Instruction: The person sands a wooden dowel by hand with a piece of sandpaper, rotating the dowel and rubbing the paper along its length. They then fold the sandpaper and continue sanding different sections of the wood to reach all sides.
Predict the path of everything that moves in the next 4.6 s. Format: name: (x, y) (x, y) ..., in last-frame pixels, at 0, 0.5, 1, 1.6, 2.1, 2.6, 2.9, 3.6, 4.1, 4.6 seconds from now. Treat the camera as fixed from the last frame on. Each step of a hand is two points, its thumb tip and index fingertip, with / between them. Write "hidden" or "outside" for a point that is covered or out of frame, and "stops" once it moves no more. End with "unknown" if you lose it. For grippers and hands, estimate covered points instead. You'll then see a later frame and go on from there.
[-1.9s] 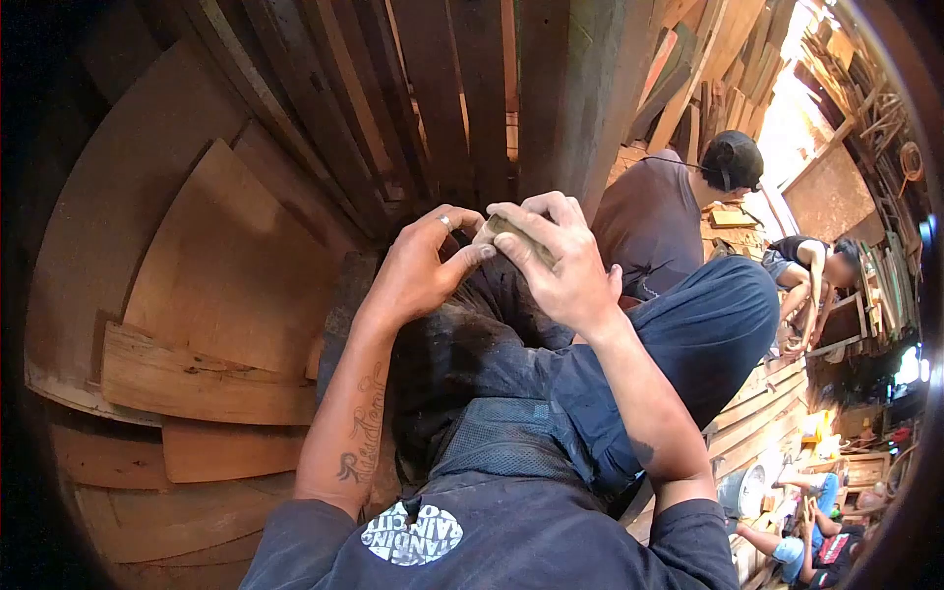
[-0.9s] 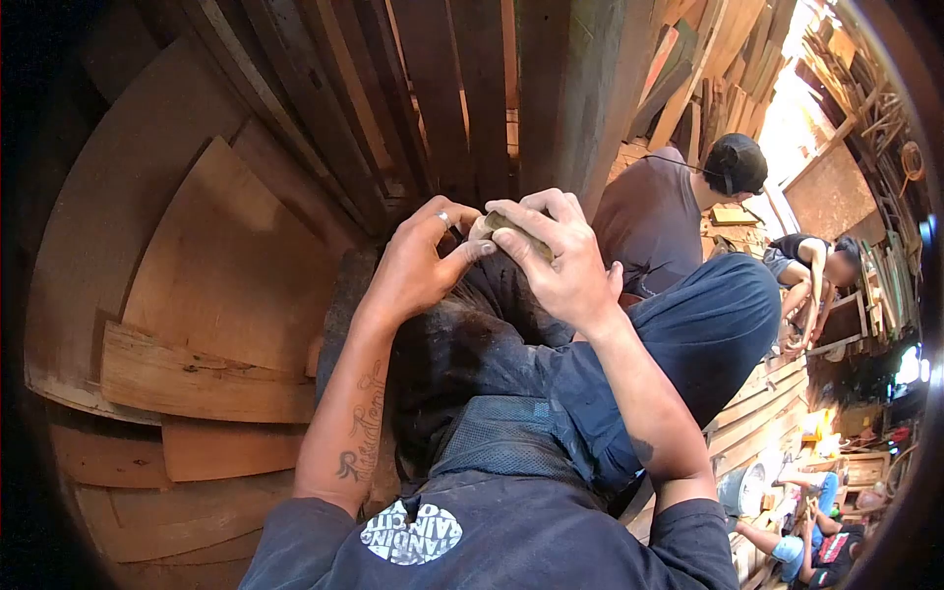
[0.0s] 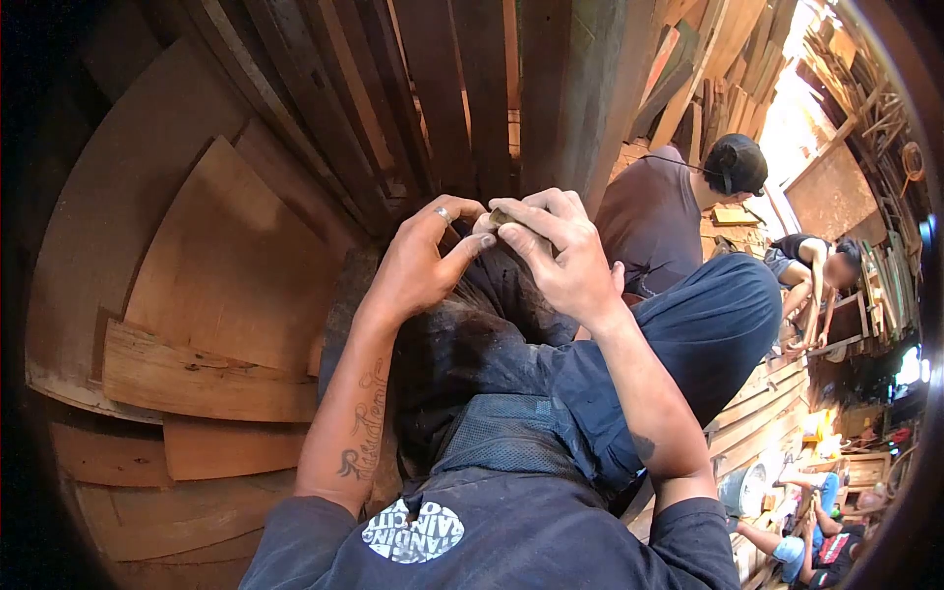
wooden piece with a round dowel end: (481, 232) (479, 234) (479, 237) (480, 235) (479, 239) (482, 238) (481, 240) (483, 239) (478, 240) (473, 257)

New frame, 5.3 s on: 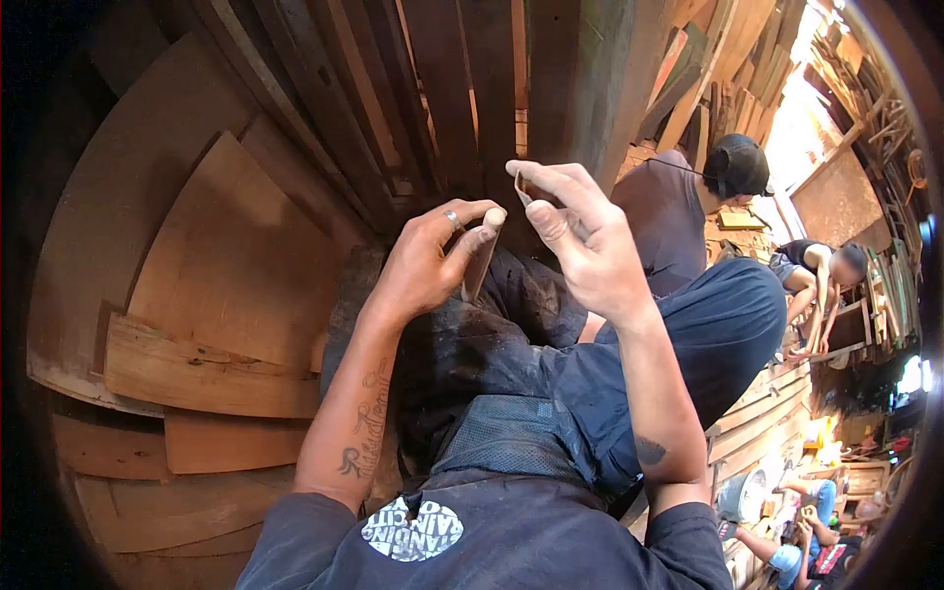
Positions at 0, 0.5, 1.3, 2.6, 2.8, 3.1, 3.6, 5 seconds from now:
wooden piece with a round dowel end: (481, 257) (481, 273) (480, 273) (482, 275) (480, 274) (481, 281) stops
folded piece of sandpaper: (527, 192) (516, 220) (518, 227) (519, 236) (519, 238) (504, 238) (502, 236) (511, 244)
left hand: (491, 231)/(492, 208) (494, 251)/(495, 228) (488, 247)/(494, 227) (496, 248)/(499, 234) (489, 245)/(495, 229) (492, 251)/(496, 234) (497, 254)/(502, 244) (493, 251)/(492, 255)
right hand: (526, 206)/(516, 167) (504, 235)/(500, 194) (503, 248)/(499, 203) (502, 253)/(498, 208) (502, 250)/(497, 210) (490, 253)/(483, 210) (489, 245)/(485, 203) (495, 256)/(492, 218)

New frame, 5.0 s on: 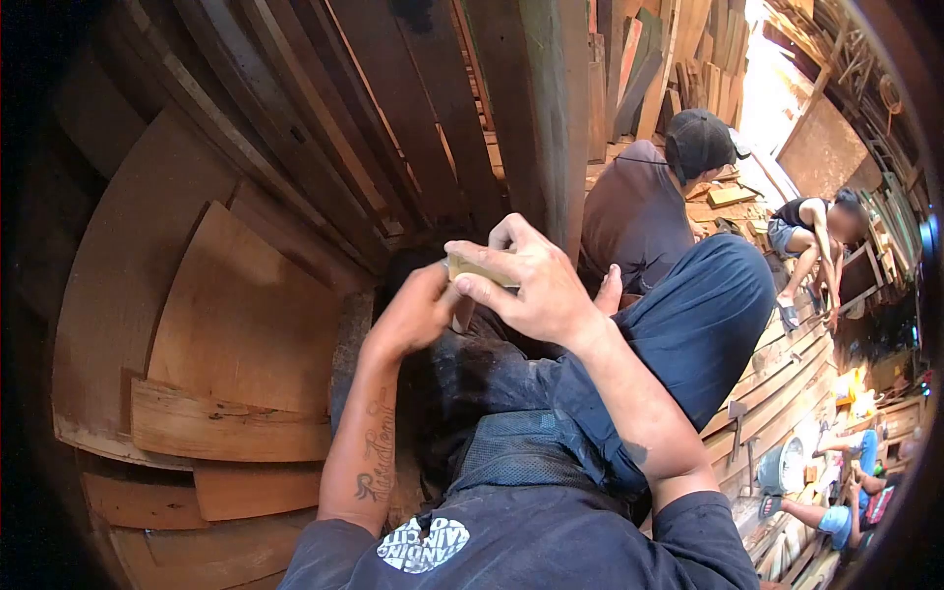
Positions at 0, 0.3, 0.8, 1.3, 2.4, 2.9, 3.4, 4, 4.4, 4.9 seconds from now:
folded piece of sandpaper: (478, 270) (478, 274) (472, 279) (478, 274) (493, 259) (468, 276) (477, 273) (473, 276) (483, 263) (504, 243)
left hand: (469, 278)/(471, 282) (463, 286)/(472, 276) (482, 284)/(477, 295) (475, 281)/(474, 282) (482, 281)/(473, 291) (487, 288)/(479, 290) (479, 283)/(481, 276) (490, 288)/(483, 286) (486, 284)/(483, 285) (478, 272)/(479, 269)
right hand: (465, 284)/(457, 249) (467, 288)/(459, 255) (458, 291)/(455, 260) (466, 286)/(460, 250) (474, 268)/(474, 238) (451, 290)/(448, 256) (460, 288)/(456, 253) (455, 295)/(452, 258) (469, 273)/(465, 242) (485, 258)/(482, 222)

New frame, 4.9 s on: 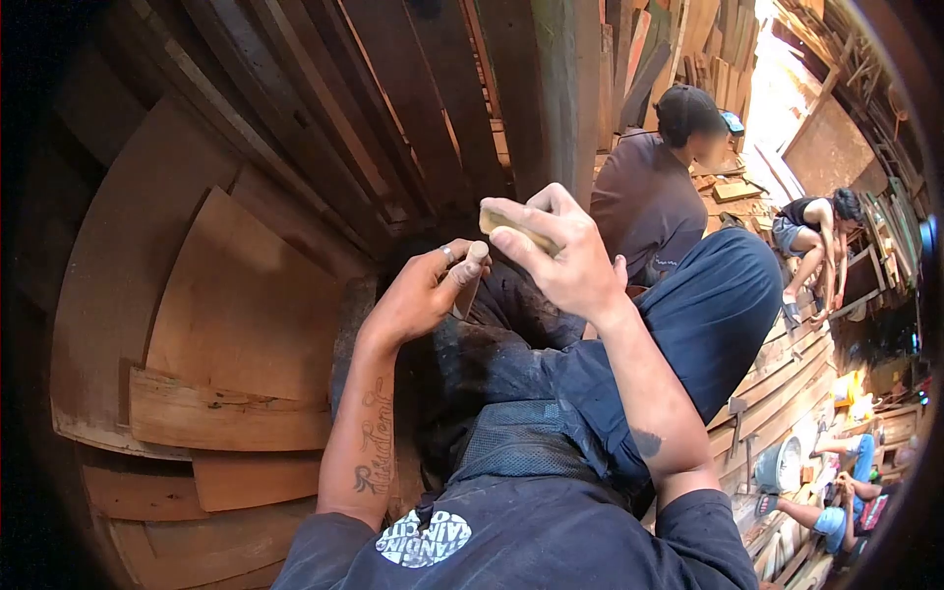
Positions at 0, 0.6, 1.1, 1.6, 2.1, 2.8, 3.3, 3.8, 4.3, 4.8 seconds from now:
wooden piece with a round dowel end: (469, 283) (467, 283) (470, 283) (473, 285) (468, 297) (468, 298) (472, 297) (469, 304) (478, 292) (472, 300)
folded piece of sandpaper: (512, 230) (506, 231) (521, 231) (511, 238) (490, 257) (484, 253) (491, 247) (471, 263) (495, 238) (488, 249)
left hand: (483, 259)/(485, 256) (481, 259)/(483, 262) (486, 262)/(484, 268) (488, 267)/(485, 271) (486, 266)/(486, 262) (485, 267)/(476, 278) (490, 267)/(480, 276) (476, 282)/(479, 279) (493, 267)/(485, 268) (495, 276)/(484, 280)
right hand: (492, 245)/(489, 208) (503, 245)/(493, 214) (510, 239)/(504, 221) (507, 242)/(499, 229) (479, 268)/(472, 241) (471, 267)/(464, 235) (480, 261)/(471, 230) (464, 276)/(453, 240) (482, 252)/(474, 219) (482, 257)/(470, 230)

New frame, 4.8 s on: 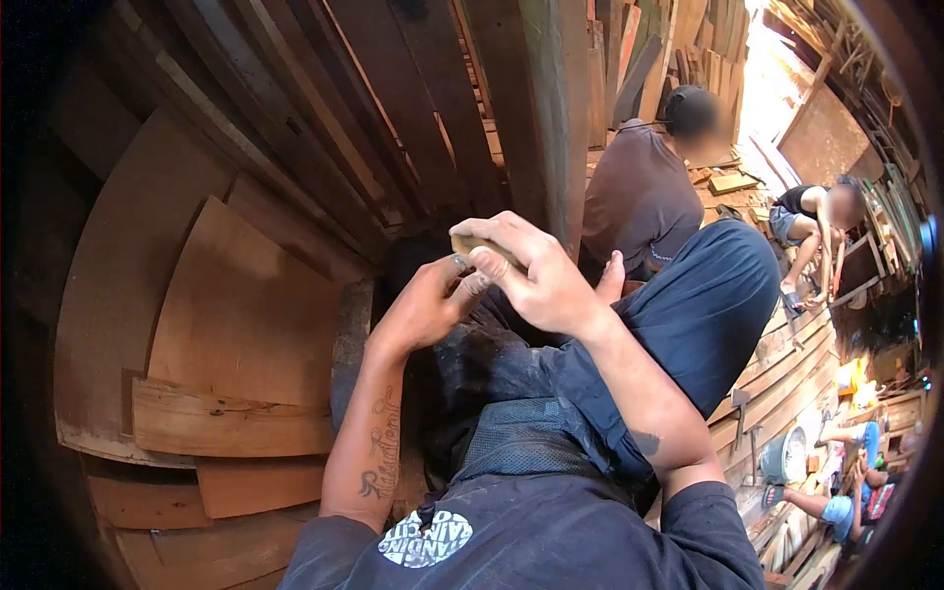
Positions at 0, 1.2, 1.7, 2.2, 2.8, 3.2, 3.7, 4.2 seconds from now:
folded piece of sandpaper: (481, 248) (486, 250) (468, 264) (466, 269) (474, 252) (460, 277) (485, 249) (473, 263)
right hand: (475, 256)/(463, 230) (478, 262)/(464, 227) (464, 278)/(444, 242) (462, 282)/(444, 249) (473, 265)/(460, 236) (460, 280)/(441, 253) (476, 262)/(464, 234) (465, 276)/(454, 241)

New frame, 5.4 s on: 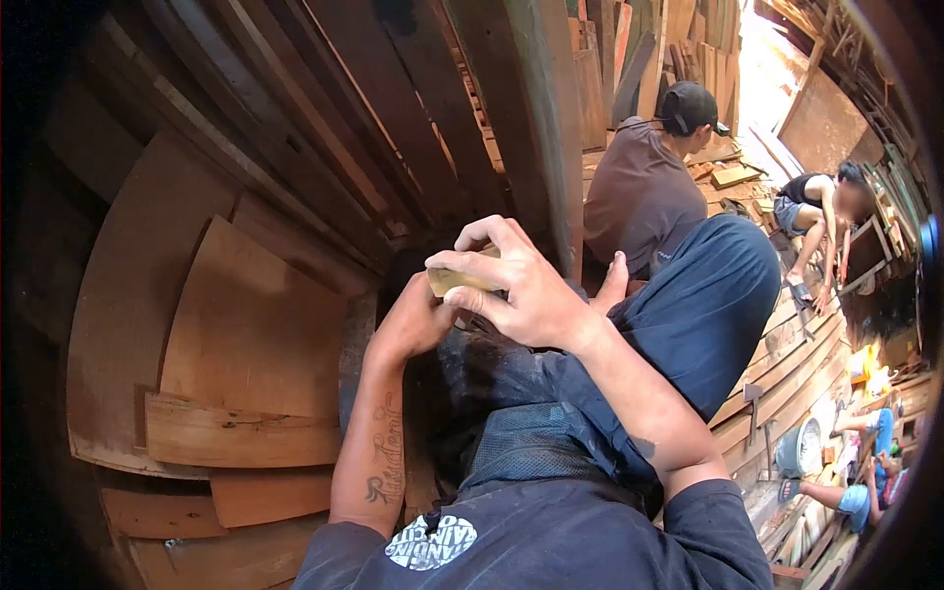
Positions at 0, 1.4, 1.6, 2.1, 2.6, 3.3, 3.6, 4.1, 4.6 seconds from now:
wooden piece with a round dowel end: (463, 314) (461, 300) (462, 309) (459, 297) (463, 312) (464, 292) (464, 290) (463, 301) (456, 284)
folded piece of sandpaper: (459, 280) (481, 257) (468, 270) (485, 255) (464, 274) (493, 241) (497, 235) (474, 250) (480, 246)
left hand: (477, 282)/(472, 282) (471, 277)/(468, 269) (484, 285)/(477, 289) (471, 272)/(469, 264) (479, 289)/(472, 284) (477, 273)/(476, 278) (475, 274)/(473, 267) (478, 273)/(477, 264) (464, 263)/(464, 251)
right hand: (454, 297)/(437, 261) (472, 274)/(462, 240) (462, 284)/(448, 252) (477, 272)/(465, 239) (460, 290)/(444, 259) (482, 256)/(473, 227) (491, 242)/(480, 218) (469, 259)/(454, 232) (481, 248)/(468, 239)

